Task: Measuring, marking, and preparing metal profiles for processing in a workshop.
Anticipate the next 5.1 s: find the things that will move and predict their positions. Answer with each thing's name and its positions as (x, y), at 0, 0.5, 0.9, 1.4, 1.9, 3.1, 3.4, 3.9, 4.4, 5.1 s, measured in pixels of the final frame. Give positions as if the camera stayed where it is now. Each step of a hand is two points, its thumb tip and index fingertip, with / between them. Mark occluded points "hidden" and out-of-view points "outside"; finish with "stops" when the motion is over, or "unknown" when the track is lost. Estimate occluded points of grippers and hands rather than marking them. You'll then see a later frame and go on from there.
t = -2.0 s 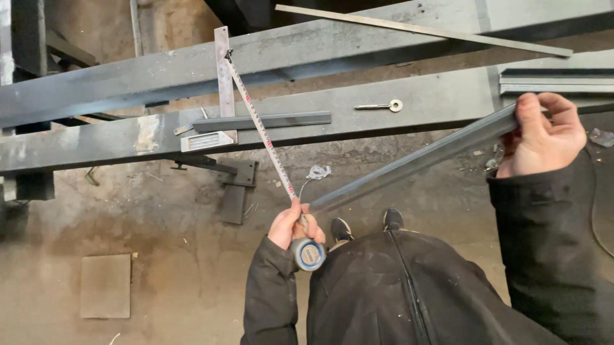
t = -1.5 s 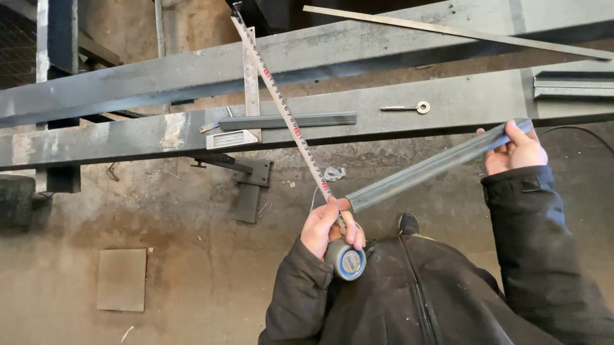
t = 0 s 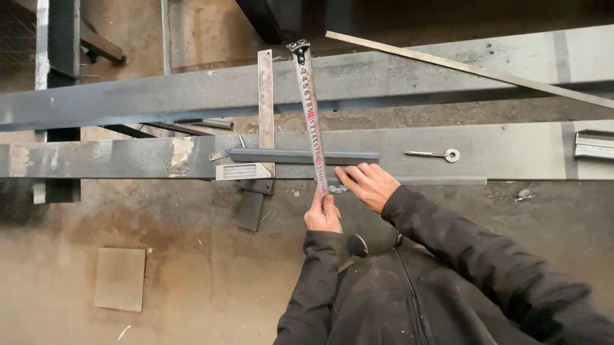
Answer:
tape measure: (314, 139) (313, 130) (415, 167) (431, 173) (422, 166) (414, 165) (417, 162) stops
light grey metal angle profile: (407, 181) (391, 158) (404, 151) (413, 145) stops
left hand: (329, 196)/(319, 183) (320, 189)/(311, 174) (333, 193)/(335, 176) (360, 182)/(368, 156) (335, 175)/(341, 164) (358, 174)/(342, 173) (368, 165)/(348, 162) (371, 160)/(350, 159) (380, 161)/(377, 155) (378, 155)/(369, 162)
right hand: (350, 180)/(337, 169) (406, 184)/(397, 169) (448, 173)/(455, 168) (435, 170)/(472, 168) (438, 178)/(494, 146) (448, 167)/(437, 164) (446, 166)/(437, 163) (440, 168)/(437, 165) (438, 169)/(437, 164) (436, 168)/(447, 162)

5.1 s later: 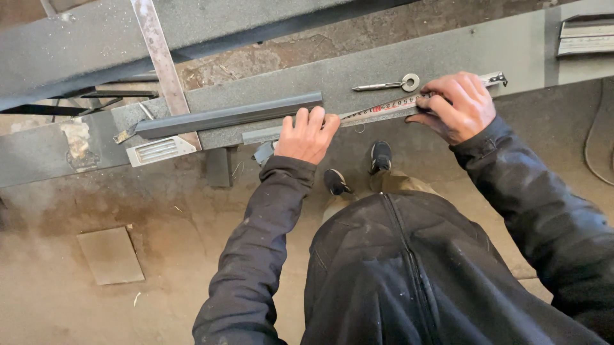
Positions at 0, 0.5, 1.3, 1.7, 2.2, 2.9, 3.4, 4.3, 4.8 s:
tape measure: (382, 107) (379, 108) (382, 107) (385, 108) (389, 109) (387, 111) (391, 107) (406, 102) (405, 102)
metal scriber with ring end: (388, 85) (388, 85) (388, 85) (388, 85) (388, 85) (388, 85) (397, 66) (514, 102) (479, 120)
left hand: (331, 114)/(323, 124) (329, 109)/(322, 121) (349, 120)/(362, 107) (347, 121)/(366, 106) (350, 122)/(367, 110) (352, 122)/(363, 113) (350, 123)/(364, 112) (349, 118)/(360, 110) (352, 115)/(355, 114)
right hand: (410, 109)/(422, 100) (412, 109)/(426, 103) (412, 109)/(420, 106) (420, 111)/(421, 103) (416, 115)/(420, 104) (412, 98)/(427, 85) (401, 69)/(410, 58) (515, 102)/(502, 99) (470, 107)/(467, 94)

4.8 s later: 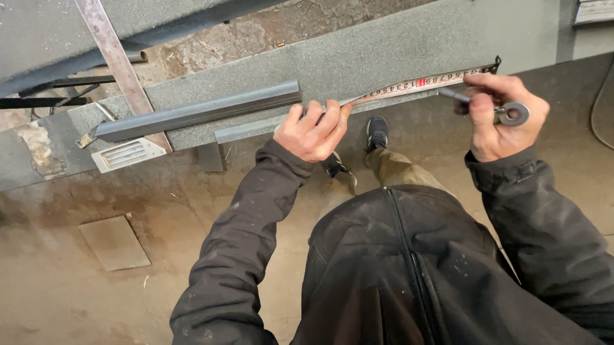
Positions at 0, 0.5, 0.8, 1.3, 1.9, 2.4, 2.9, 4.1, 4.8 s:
metal scriber with ring end: (485, 106) (514, 97) (491, 100) (479, 96) (466, 98) (464, 99) (466, 97) (463, 98) (458, 106)
right hand: (474, 92)/(471, 76) (469, 86)/(482, 75) (489, 90)/(463, 86) (445, 94)/(446, 93) (435, 101)/(441, 91) (435, 98)/(439, 93) (434, 97)/(442, 91) (432, 98)/(437, 93) (427, 100)/(431, 96)

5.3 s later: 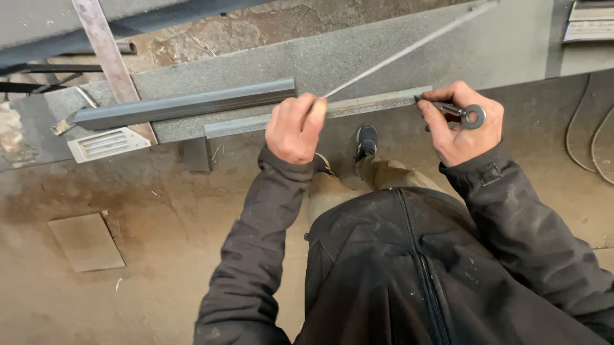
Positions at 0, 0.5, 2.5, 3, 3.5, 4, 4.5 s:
tape measure: (393, 58) (39, 193) outside outside outside stops
dark grey metal angle profile stack: (185, 103) (185, 103) (185, 103) (185, 103) (237, 78) (336, 27) (297, 39)
metal scriber with ring end: (451, 109) (464, 105) hidden hidden (539, 58) (525, 65) (471, 71)
left hand: (317, 107)/(323, 101) (163, 205)/(152, 202) (43, 126)/(17, 120) (22, 132)/(9, 129) (240, 86)/(227, 65) (332, 41)/(319, 12) (387, 76)/(390, 67)
right hand: (425, 106)/(429, 102) (441, 102)/(444, 96) unknown

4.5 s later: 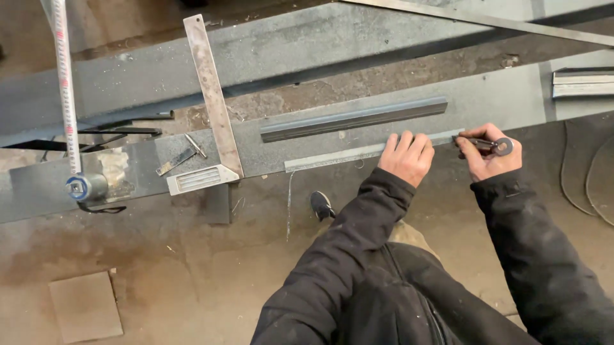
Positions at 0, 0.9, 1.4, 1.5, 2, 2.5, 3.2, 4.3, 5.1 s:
dark grey metal angle profile stack: (354, 119) (352, 125) (332, 132) stops
metal scriber with ring end: (484, 144) (482, 144) (488, 147) (488, 150) (495, 156) (489, 154) (482, 153) (493, 156) (491, 162)
metal try square: (215, 103) (215, 103) (215, 103) (216, 123) (219, 134) (467, 132) (480, 97) (473, 78) (484, 61)
left hand: (423, 146)/(426, 141) (320, 146)/(317, 125) (263, 162)/(245, 150) (251, 189)/(221, 170) (244, 228)/(233, 204) (405, 199)/(414, 186) (433, 173)/(433, 153) (432, 160)/(447, 139) (430, 160)/(446, 139)
right hand: (462, 143)/(465, 140) (459, 143)/(462, 142) (466, 142)/(472, 143) (465, 148)/(470, 146) (472, 155)/(475, 153) (469, 153)/(471, 150) (459, 149)/(464, 147) (469, 154)/(472, 147) (467, 155)/(472, 149)

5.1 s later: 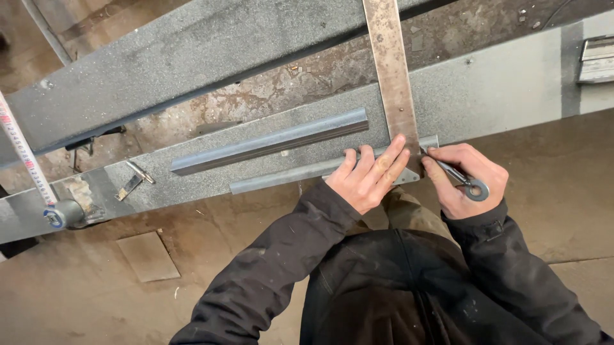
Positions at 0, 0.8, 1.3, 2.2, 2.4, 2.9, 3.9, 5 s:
metal scriber with ring end: (456, 173) (450, 172) (448, 172) (450, 174) (440, 171) (445, 166) (454, 169) (464, 177)
right hand: (428, 163)/(432, 156) (444, 170)/(435, 150) (435, 165)/(437, 159) (439, 164)/(439, 158) (430, 160)/(430, 157) (433, 153)/(434, 159) (441, 146)/(440, 165) (464, 150)/(446, 166)

